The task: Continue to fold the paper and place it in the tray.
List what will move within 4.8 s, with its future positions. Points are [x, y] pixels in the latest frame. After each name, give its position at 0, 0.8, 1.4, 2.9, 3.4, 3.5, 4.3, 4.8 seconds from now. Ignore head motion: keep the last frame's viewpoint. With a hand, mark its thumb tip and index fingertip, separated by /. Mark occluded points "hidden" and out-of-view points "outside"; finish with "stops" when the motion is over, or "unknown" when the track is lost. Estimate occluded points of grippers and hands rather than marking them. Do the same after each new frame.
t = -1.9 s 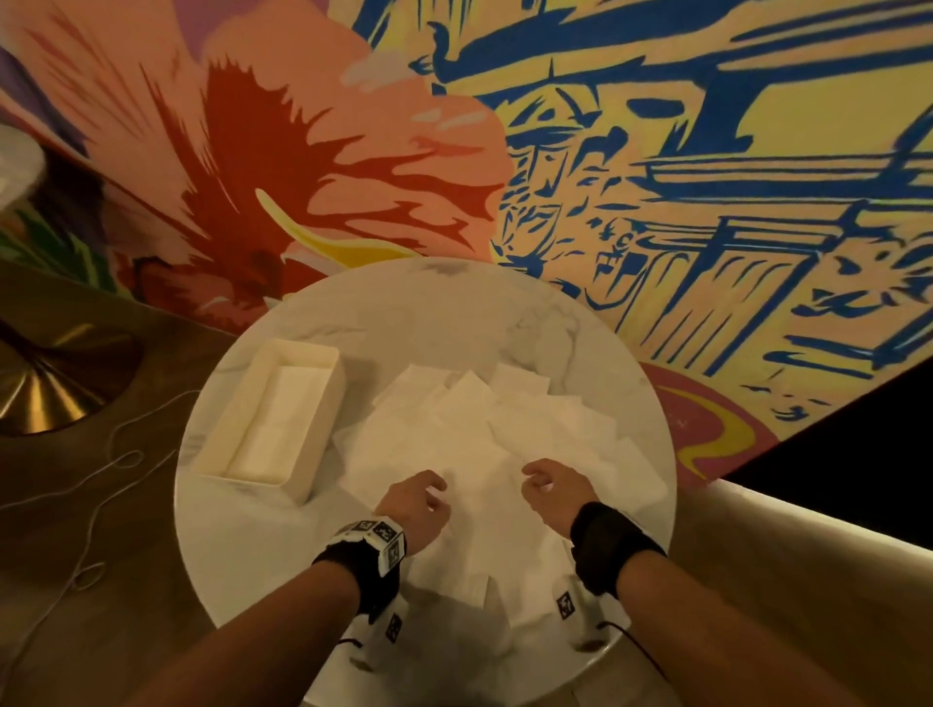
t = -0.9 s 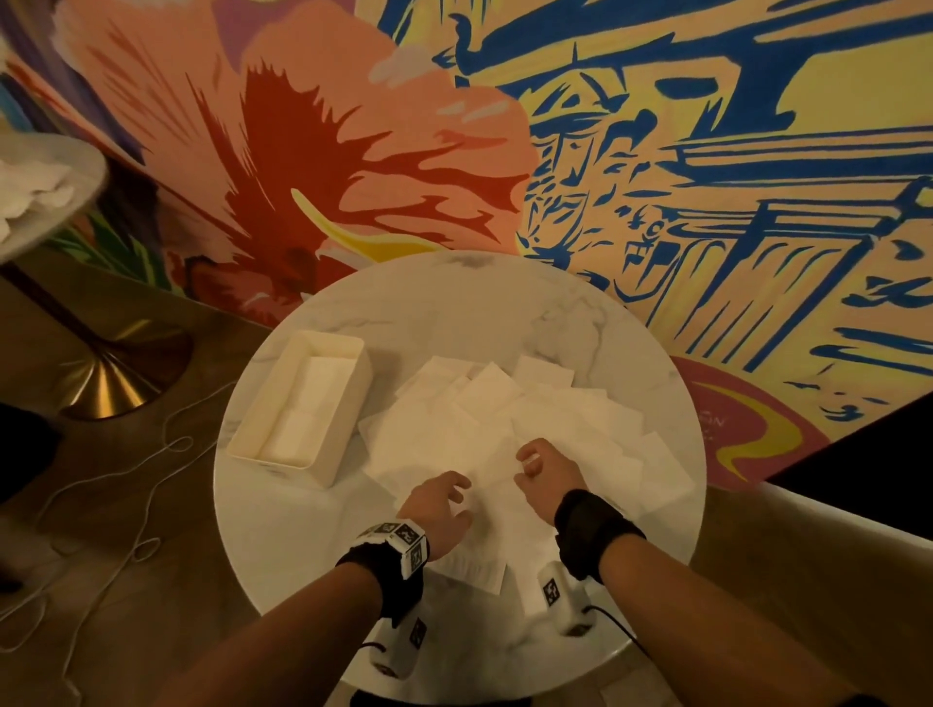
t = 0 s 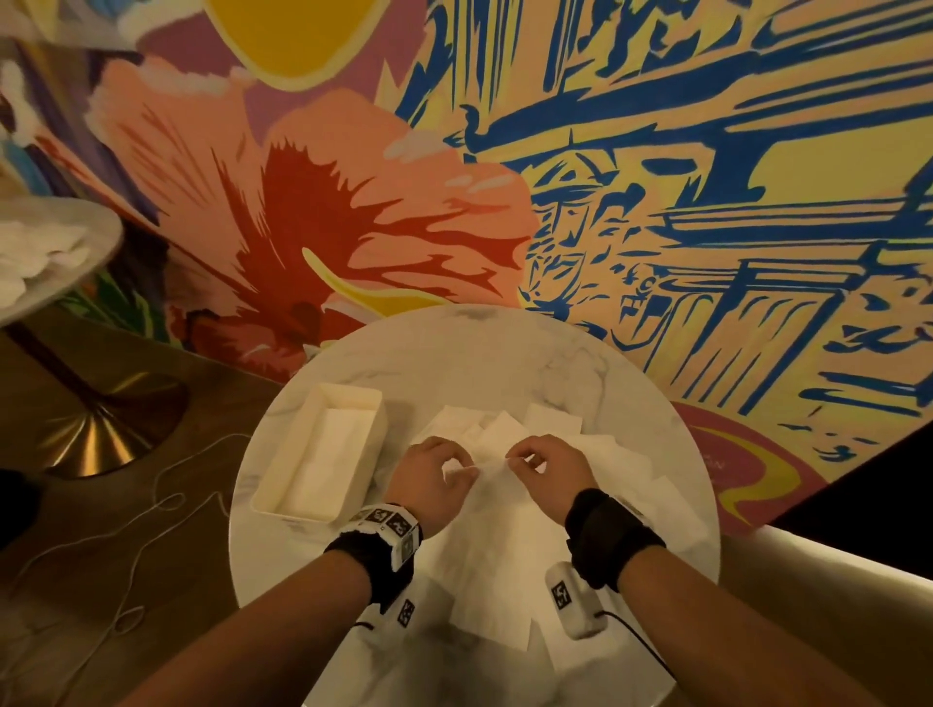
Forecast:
white paper sheet: [491, 481] [462, 454] [384, 458] [313, 484] stops
left hand: [477, 466]/[471, 465] [452, 459]/[425, 468] [367, 458]/[359, 463] [265, 483]/[269, 460] [401, 450]/[407, 441] [432, 468]/[439, 461] [504, 562]/[500, 538] [504, 568]/[502, 540]
right hand: [511, 460]/[507, 461] [478, 443]/[492, 418] [420, 431]/[417, 428] [337, 458]/[339, 446] [505, 452]/[506, 456] [532, 472]/[532, 479] [574, 514]/[580, 495] [561, 506]/[562, 501]

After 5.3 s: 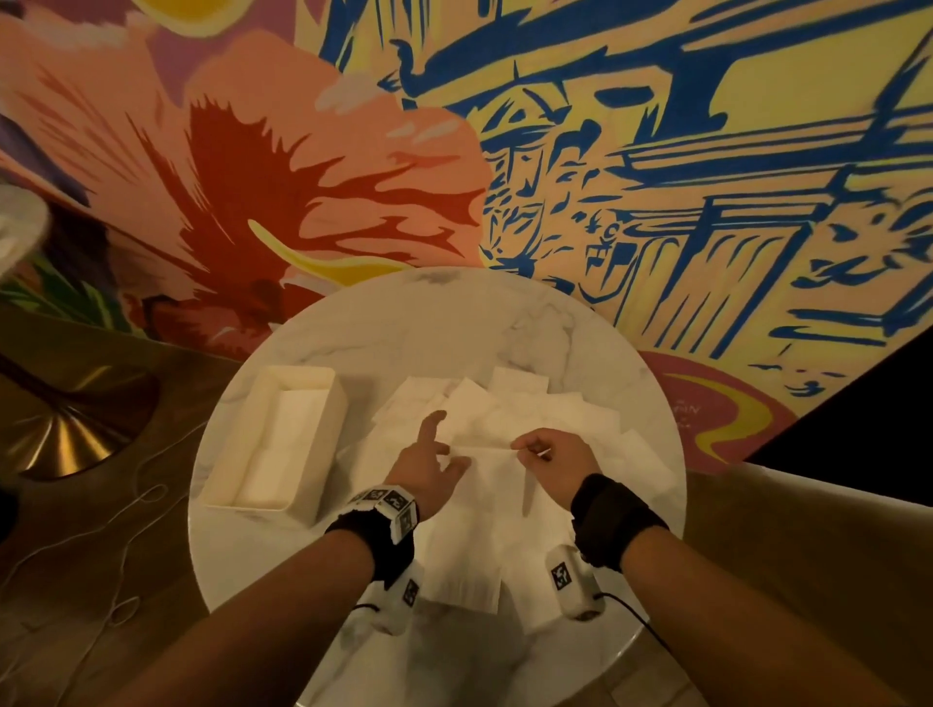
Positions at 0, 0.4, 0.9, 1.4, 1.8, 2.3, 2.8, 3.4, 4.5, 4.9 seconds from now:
white paper sheet: [485, 478] [468, 457] [426, 452] [382, 429] [339, 416] [278, 409] [279, 415] [287, 419] [294, 417] [294, 417]
left hand: [467, 455]/[447, 412] [442, 426]/[446, 418] [423, 419]/[428, 421] [376, 426]/[366, 401] [331, 418]/[324, 403] [260, 424]/[252, 425] [227, 447]/[231, 424] [229, 448]/[232, 425] [483, 512]/[480, 491] [499, 525]/[496, 495]
right hand: [519, 454]/[512, 451] [494, 437]/[489, 429] [438, 424]/[433, 426] [412, 401]/[418, 392] [365, 426]/[370, 423] [316, 380]/[315, 381] [306, 388]/[305, 389] [309, 389]/[311, 376] [564, 505]/[569, 495] [563, 494]/[565, 484]

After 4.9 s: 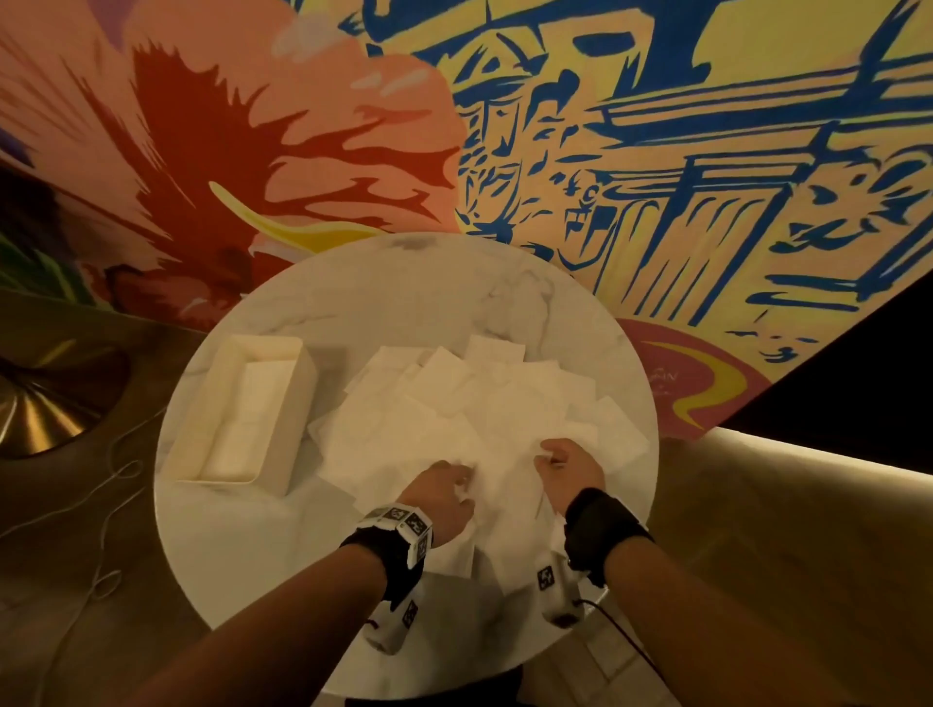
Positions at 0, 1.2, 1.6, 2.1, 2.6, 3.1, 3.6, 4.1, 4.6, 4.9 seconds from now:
white paper sheet: [507, 484] [446, 437] [401, 424] [361, 414] [311, 378] [252, 377] [256, 374] [255, 389] [254, 380] [252, 381]
left hand: [472, 493]/[470, 464] [420, 402]/[426, 400] [391, 399]/[385, 395] [342, 376]/[334, 362] [296, 382]/[271, 343] [229, 383]/[212, 348] [204, 423]/[199, 389] [194, 398]/[195, 388] stops
right hand: [536, 461]/[538, 452] [467, 408]/[460, 402] [417, 399]/[411, 402] [391, 370]/[385, 375] [335, 390]/[346, 376] [289, 341]/[290, 345] [284, 340]/[284, 343] [277, 358]/[272, 363] [276, 344]/[277, 345] [275, 352]/[268, 351]

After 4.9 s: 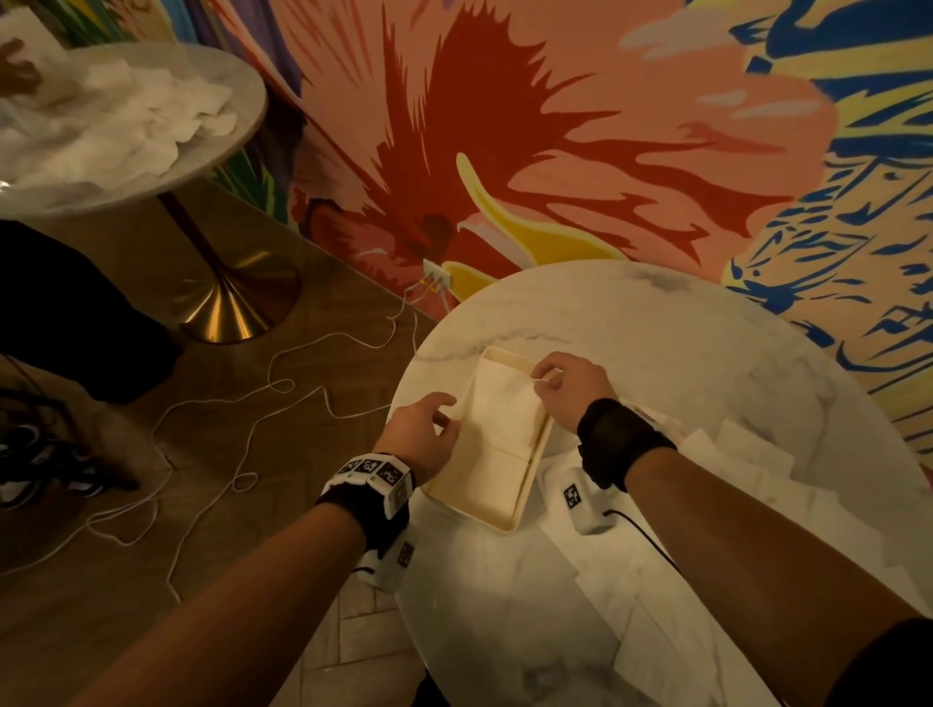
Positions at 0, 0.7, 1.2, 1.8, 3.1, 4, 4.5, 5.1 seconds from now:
white paper sheet: hidden hidden hidden hidden [750, 603] [787, 615] [727, 587] [684, 541]
left hand: [459, 418]/[455, 396] [458, 418]/[455, 396] [458, 410]/[454, 391] [611, 463]/[615, 439] [689, 620]/[681, 577] [742, 543]/[751, 543] [720, 531]/[715, 525] [643, 464]/[647, 467]
right hand: [542, 385]/[535, 382] [532, 389]/[531, 391] [535, 390]/[530, 370] [736, 451]/[724, 448] [795, 616]/[798, 614] [791, 567]/[793, 556] [720, 536]/[717, 536] [710, 487]/[708, 486]

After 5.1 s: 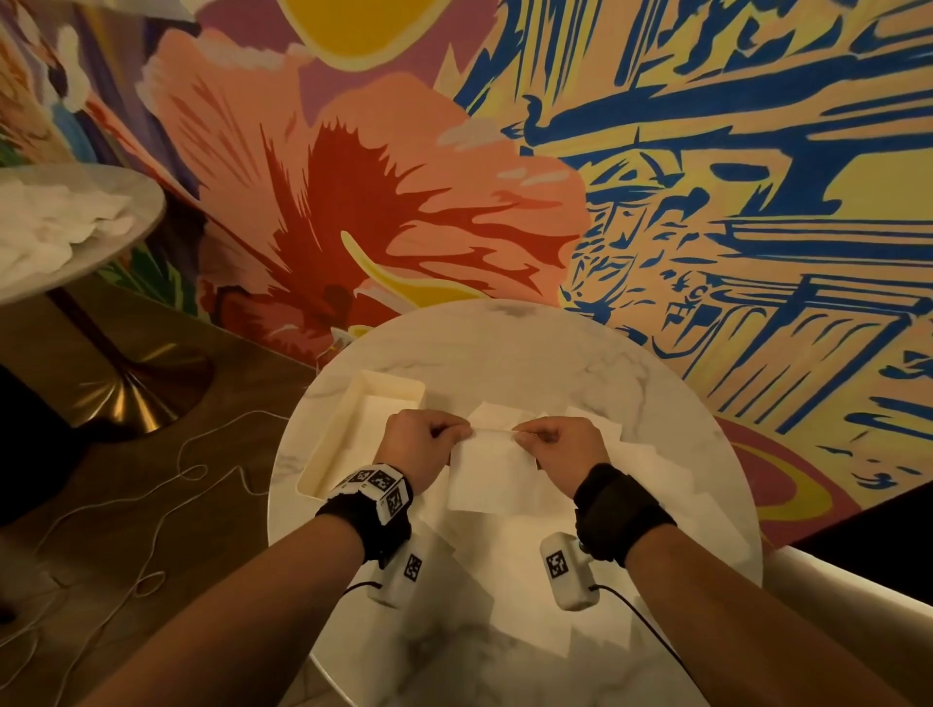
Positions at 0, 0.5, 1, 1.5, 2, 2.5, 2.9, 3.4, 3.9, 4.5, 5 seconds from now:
white paper sheet: [491, 471] [493, 470] [503, 459] [427, 428] [376, 411] [376, 422] [375, 427] [378, 428] stops
left hand: [464, 424]/[469, 427] [480, 427]/[481, 427] [488, 455]/[474, 422] [401, 429]/[394, 410] [315, 447]/[321, 419] [314, 448]/[323, 418] [316, 446]/[323, 419] [315, 447]/[324, 421] [322, 438]/[325, 410] [485, 490]/[494, 479] [510, 561]/[514, 522]
right hand: [518, 434]/[514, 433] [492, 436]/[498, 436] [502, 424]/[504, 423] [456, 406]/[455, 406] [401, 385]/[397, 387] [397, 396]/[393, 396] [396, 400]/[395, 401] [396, 401]/[395, 401] [417, 375]/[415, 383] [599, 499]/[593, 504] [606, 545]/[611, 537]

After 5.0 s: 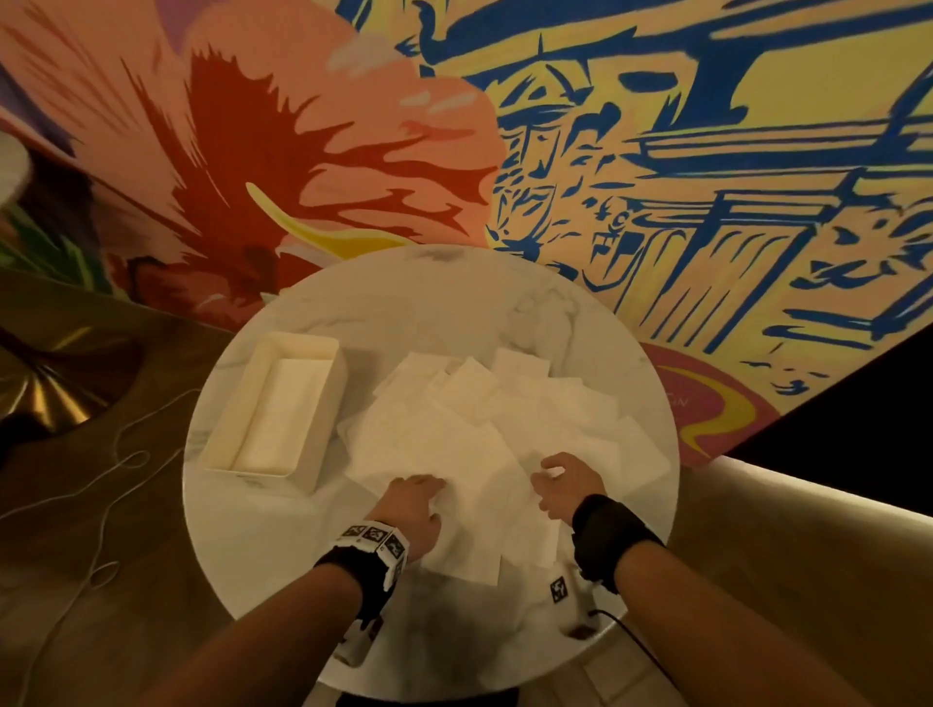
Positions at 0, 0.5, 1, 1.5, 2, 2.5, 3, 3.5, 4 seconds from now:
white paper sheet: [478, 469] [478, 470] [498, 458] [490, 434] [446, 430] [403, 400] [318, 396] [272, 426] [269, 433]
left hand: [438, 506]/[442, 468] [459, 466]/[462, 443] [493, 432]/[504, 411] [481, 390]/[489, 388] [448, 394]/[447, 401] [381, 402]/[370, 387] [284, 405]/[277, 392] [196, 418]/[197, 411] [209, 424]/[212, 410]
right hand: [531, 478]/[537, 470] [518, 479]/[526, 467] [523, 483]/[529, 463] [515, 411]/[517, 403] [453, 399]/[450, 404] [427, 371]/[422, 373] [345, 357]/[342, 361] [294, 391]/[297, 399] [298, 408]/[297, 419]

